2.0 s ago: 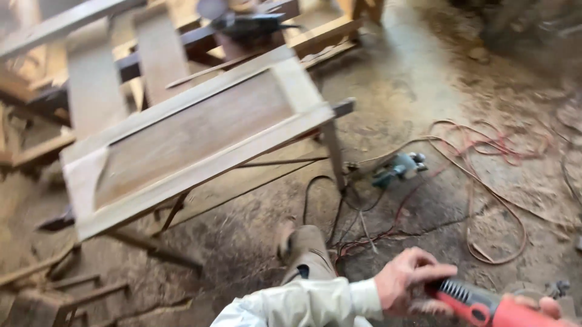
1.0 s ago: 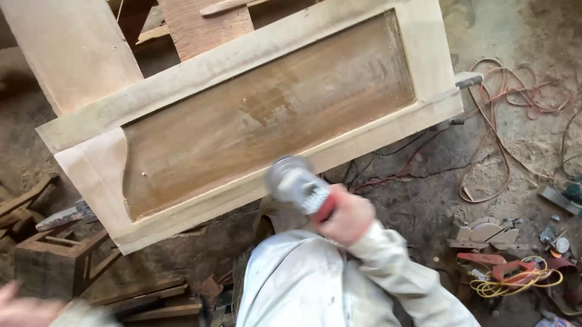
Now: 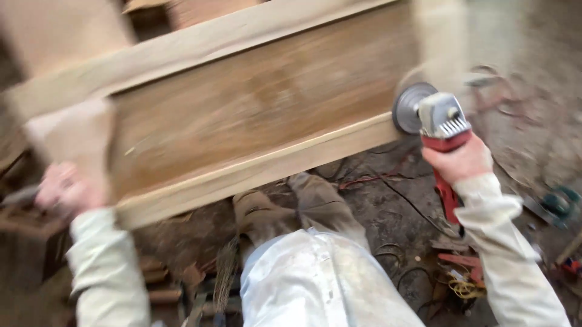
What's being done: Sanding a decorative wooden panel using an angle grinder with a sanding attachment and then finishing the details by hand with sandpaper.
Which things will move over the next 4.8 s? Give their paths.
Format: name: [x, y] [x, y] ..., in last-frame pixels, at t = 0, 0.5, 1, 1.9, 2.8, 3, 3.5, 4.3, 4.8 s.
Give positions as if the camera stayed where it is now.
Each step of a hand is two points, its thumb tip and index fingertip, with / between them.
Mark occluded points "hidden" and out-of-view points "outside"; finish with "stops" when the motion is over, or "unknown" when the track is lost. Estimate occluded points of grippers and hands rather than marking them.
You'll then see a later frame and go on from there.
red and silver angle grinder with sanding disc: [445, 138] [191, 214] [401, 164] outside [494, 9] outside [347, 3] [322, 6] [82, 74]
left hand: [71, 159]/[70, 174] [84, 151]/[81, 144] [85, 156]/[64, 140] [54, 162]/[38, 152] [54, 160]/[45, 150] [56, 165]/[44, 152] [59, 164]/[46, 151] [70, 166]/[56, 146] [57, 166]/[50, 156]
right hand: [424, 150]/[440, 148] [192, 234]/[207, 217] [374, 171]/[389, 170] [455, 19]/[469, 24] [471, 31]/[480, 34] outside [352, 27]/[348, 19] [310, 35]/[329, 30] [83, 120]/[112, 93]

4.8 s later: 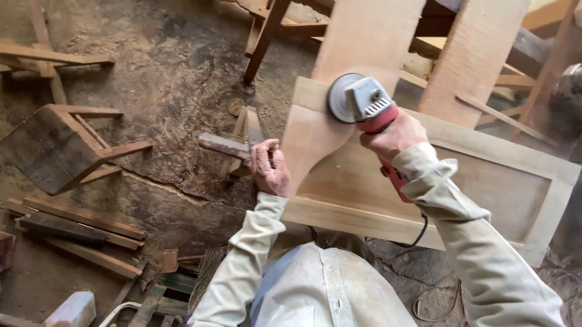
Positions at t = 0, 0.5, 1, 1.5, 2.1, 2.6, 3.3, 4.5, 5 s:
red and silver angle grinder with sanding disc: [378, 119] [337, 120] [401, 128] [518, 183] [395, 134] [362, 127] [331, 211] [531, 281] [393, 247]
left hand: [274, 149]/[278, 140] [273, 183]/[273, 172] [275, 183]/[274, 170] [274, 185]/[273, 174] [276, 183]/[276, 174] [274, 182]/[276, 174] [246, 176]/[273, 175] [261, 171]/[259, 175] [248, 161]/[274, 173]
right hand: [354, 145]/[376, 137] [316, 154]/[344, 140] [380, 147]/[398, 144] [493, 178]/[512, 187] [370, 154]/[392, 147] [337, 153]/[359, 142] [317, 232]/[342, 207] [510, 276]/[517, 282] [375, 251]/[397, 248]

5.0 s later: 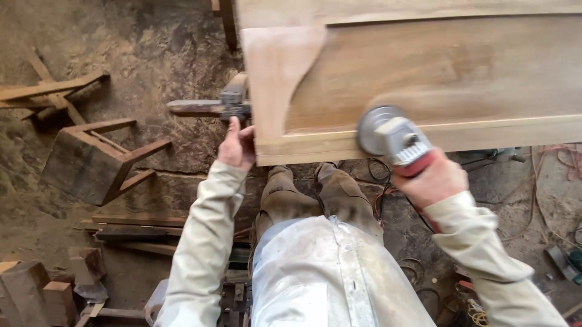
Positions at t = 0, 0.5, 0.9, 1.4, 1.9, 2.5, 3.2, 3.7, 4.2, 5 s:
red and silver angle grinder with sanding disc: [413, 163] [307, 175] [306, 165] [308, 35] [501, 22] [546, 11] [320, 92] [300, 152] [331, 53] [291, 65]
left hand: [230, 119]/[265, 125] [242, 121]/[271, 127] [241, 121]/[272, 128] [260, 135]/[261, 116] [276, 127]/[250, 107] [275, 122]/[247, 108] [232, 121]/[251, 110] [225, 121]/[258, 117] [225, 123]/[261, 120] [226, 121]/[263, 119]
right hand: [391, 173]/[419, 164] [291, 194]/[321, 173] [290, 186]/[319, 165] [298, 70]/[316, 58] [449, 51]/[481, 45] [511, 30]/[527, 25] [306, 119]/[334, 99] [292, 171]/[318, 148] [320, 84]/[334, 83] [287, 93]/[300, 82]

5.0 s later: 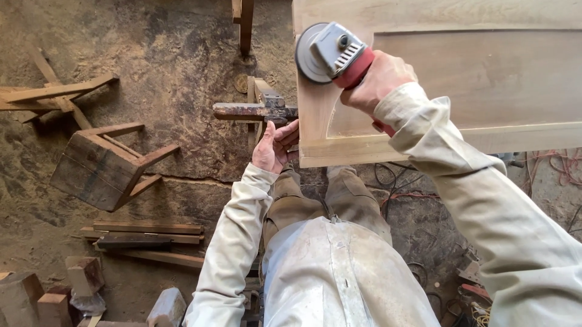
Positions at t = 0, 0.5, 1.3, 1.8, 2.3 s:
red and silver angle grinder with sanding disc: [354, 68] [349, 137] [569, 176] outside outside
left hand: [268, 123]/[300, 122] [265, 120]/[298, 121] [391, 143]/[389, 125] [451, 186]/[455, 170] outside
right hand: [348, 95]/[359, 85] [339, 161]/[364, 140] [545, 179]/[552, 178] unknown

